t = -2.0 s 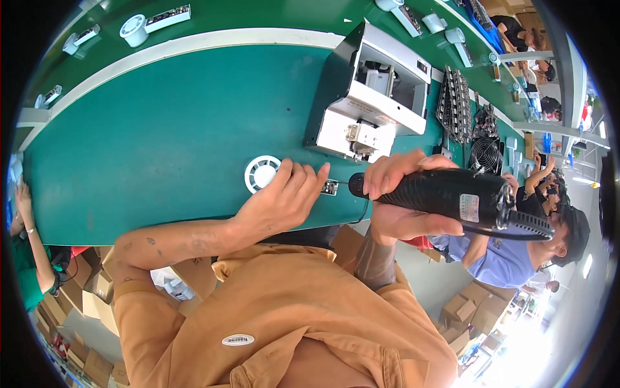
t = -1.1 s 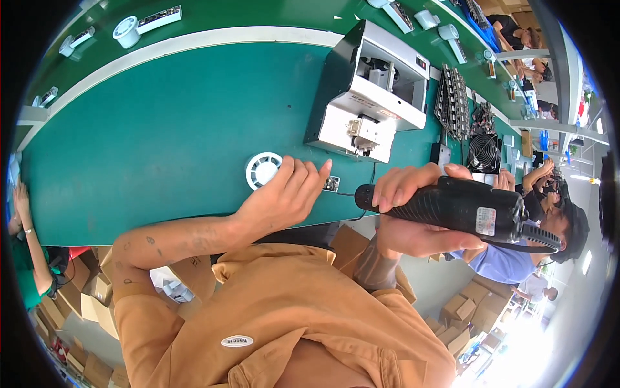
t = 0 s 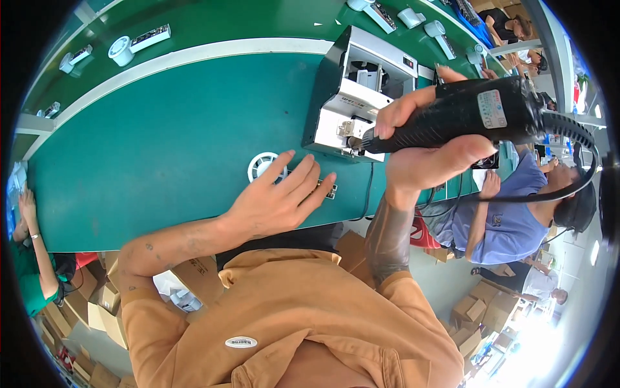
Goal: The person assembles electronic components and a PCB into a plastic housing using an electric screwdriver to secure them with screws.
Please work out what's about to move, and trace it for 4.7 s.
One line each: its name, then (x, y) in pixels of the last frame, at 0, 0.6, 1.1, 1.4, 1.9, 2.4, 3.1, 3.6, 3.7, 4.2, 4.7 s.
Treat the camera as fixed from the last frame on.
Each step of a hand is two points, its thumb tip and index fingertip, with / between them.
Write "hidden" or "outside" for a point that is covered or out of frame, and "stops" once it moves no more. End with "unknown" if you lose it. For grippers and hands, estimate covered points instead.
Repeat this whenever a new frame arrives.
black electric screwdriver: (455, 116) (407, 152) (396, 162) (424, 170) (458, 132) (402, 164) (397, 211) (407, 191) (428, 189) (401, 169) (392, 163)
light blue fan housing with circuit board: (290, 178) (290, 178) (290, 176) (289, 179) (293, 181) (291, 181) (291, 184) (290, 185) (291, 185) (239, 90) (221, 12)
left hand: (306, 197)/(324, 170) (282, 188)/(286, 133) (285, 188)/(295, 138) (282, 189)/(291, 142) (284, 191)/(289, 143) (287, 193)/(293, 142) (286, 196)/(294, 147) (288, 192)/(296, 146) (287, 193)/(298, 152) (220, 107)/(203, 74) (210, 29)/(200, 5)
right hand: (509, 173)/(447, 71) (458, 221)/(390, 88) (429, 233)/(358, 113) (469, 237)/(409, 132) (512, 185)/(442, 81) (462, 225)/(391, 101) (435, 282)/(397, 159) (461, 244)/(396, 152) (488, 218)/(449, 148) (435, 160)/(409, 146) (429, 154)/(399, 141)

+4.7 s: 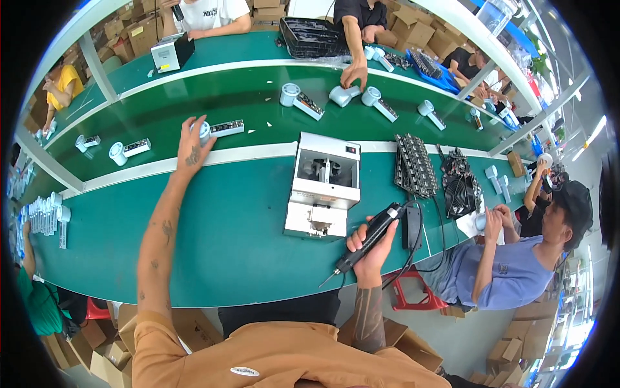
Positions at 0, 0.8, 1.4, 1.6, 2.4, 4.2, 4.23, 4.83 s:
black electric screwdriver: (368, 239) (372, 234) (370, 232) (373, 233) (371, 232) (390, 218) (390, 218) (382, 226)
light blue fan housing with circuit board: (217, 130) (198, 140) stops
light blue fan housing with circuit board: (300, 101) (300, 101) (300, 101) (300, 101) (286, 100) (292, 254) stops
left hand: (213, 138)/(204, 117) (182, 132)/(171, 126) (204, 132)/(198, 118) (263, 125)/(267, 109) (286, 111)/(294, 101) (284, 263)/(300, 251) stops
right hand: (400, 222)/(370, 218) (403, 219)/(374, 216) (402, 217)/(374, 214) (405, 218)/(377, 214) (401, 220)/(372, 215) (423, 233)/(382, 185) (421, 232)/(381, 185) (397, 248)/(366, 204)

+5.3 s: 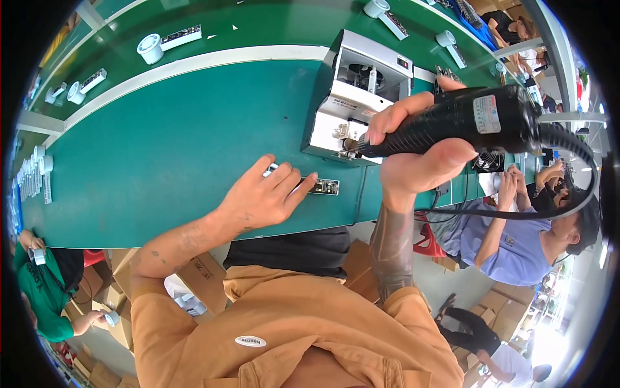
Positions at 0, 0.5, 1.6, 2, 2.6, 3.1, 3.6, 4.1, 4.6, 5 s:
black electric screwdriver: (450, 123) (439, 176) (451, 191) (448, 106) (488, 188) (448, 100) (427, 126) (397, 118) (400, 123) (438, 100)
light blue fan housing with circuit board: (299, 182) (303, 181) (304, 177) (312, 172) (309, 172) (309, 169) (311, 168) (309, 168) (309, 168) (314, 167)
left hand: (289, 191)/(309, 176) (294, 188)/(314, 174) (295, 185)/(313, 171) (307, 191)/(316, 149) (303, 189)/(310, 141) (300, 185)/(311, 136) stops
right hand: (478, 163)/(444, 73) (477, 213)/(440, 133) (492, 231)/(452, 157) (479, 131)/(435, 71) (490, 262)/(517, 165) (498, 119)/(449, 60) (479, 158)/(419, 73) (431, 156)/(376, 80) (435, 136)/(361, 90) (478, 114)/(437, 67)

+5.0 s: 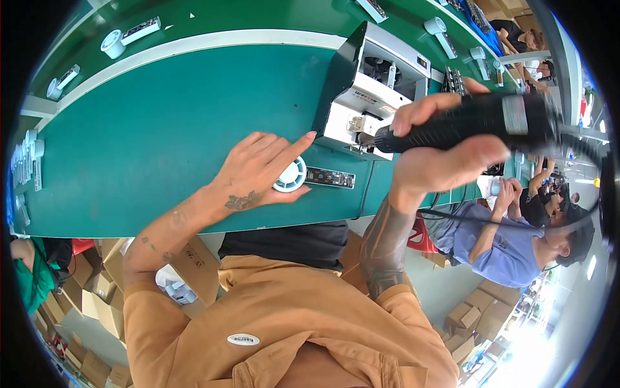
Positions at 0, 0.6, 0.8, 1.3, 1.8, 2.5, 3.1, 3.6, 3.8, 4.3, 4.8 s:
black electric screwdriver: (465, 124) (419, 158) (424, 168) (411, 186) (440, 179) (404, 170) stops
light blue fan housing with circuit board: (310, 176) (304, 173) (303, 172) (301, 176) (312, 182) (255, 17) outside outside stops
left hand: (298, 187)/(311, 134) (303, 186)/(311, 130) (302, 186)/(311, 129) (295, 187)/(313, 143) (301, 188)/(309, 147) (228, 27)/(219, 18) (228, 15)/outside (281, 61)/(289, 57) (279, 63)/(287, 58) (281, 62)/(289, 57) (283, 53)/(292, 50)
right hand: (513, 160)/(464, 79) (454, 210)/(400, 98) (464, 225)/(417, 103) (429, 259)/(386, 136) (482, 196)/(450, 152) (438, 166)/(411, 150) stops

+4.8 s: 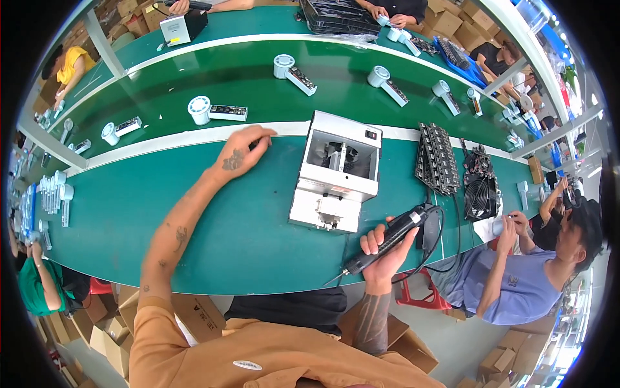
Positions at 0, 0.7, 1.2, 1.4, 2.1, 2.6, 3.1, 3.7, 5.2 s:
black electric screwdriver: (386, 240) (383, 239) (395, 244) (427, 248) (410, 231) (399, 234) (402, 238) (420, 240) (408, 234)
light blue fan housing with circuit board: (294, 74) (287, 72) (254, 166) (272, 253) (278, 244) (279, 242) (280, 238) (282, 240) (290, 234)
left hand: (265, 146)/(272, 142) (292, 81)/(297, 68) (244, 174)/(242, 144) (274, 257)/(286, 241) (289, 257)/(301, 238) (288, 256)/(300, 238) (291, 256)/(302, 237) (291, 255)/(304, 236) (298, 252)/(309, 233)
right hand: (418, 231)/(391, 219) (417, 228)/(388, 218) (419, 232)/(399, 211) (468, 248)/(441, 210) (443, 267)/(410, 184) (428, 270)/(398, 190) (431, 274)/(400, 200) (461, 297)/(447, 185) (444, 263)/(407, 196)

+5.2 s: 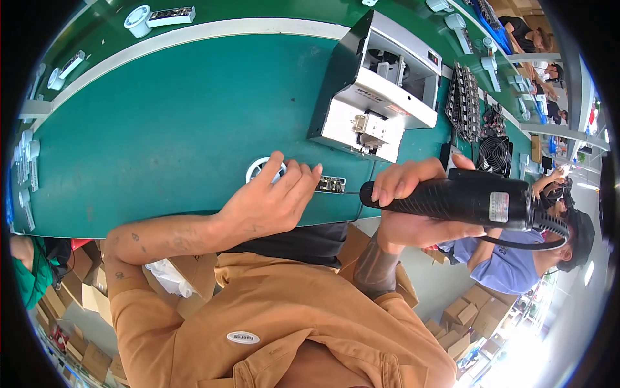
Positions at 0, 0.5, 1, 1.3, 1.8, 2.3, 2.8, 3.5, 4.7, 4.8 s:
black electric screwdriver: (451, 198) (444, 227) (488, 136) (471, 187) (440, 155) (443, 171) (492, 137) (437, 167) (424, 179) (418, 182)
light blue fan housing with circuit board: (294, 179) (296, 176) (315, 177) (319, 174) (321, 177) (326, 172) (331, 174) (323, 168) (287, 150) (270, 106)
left hand: (294, 190)/(311, 167) (299, 188)/(314, 164) (320, 199)/(334, 170) (311, 192)/(326, 137) (312, 186)/(328, 139) (318, 183)/(338, 137) (320, 184)/(340, 138) (310, 182)/(334, 134) (275, 153)/(281, 125) (257, 108)/(259, 79)
right hand: (484, 246)/(460, 149) (461, 280)/(444, 190) (524, 193)/(480, 82) (501, 241)/(483, 128) (475, 201)/(421, 89) (465, 223)/(405, 111) (531, 190)/(498, 94) (477, 217)/(436, 105) (452, 184)/(433, 157) (446, 185)/(427, 161)

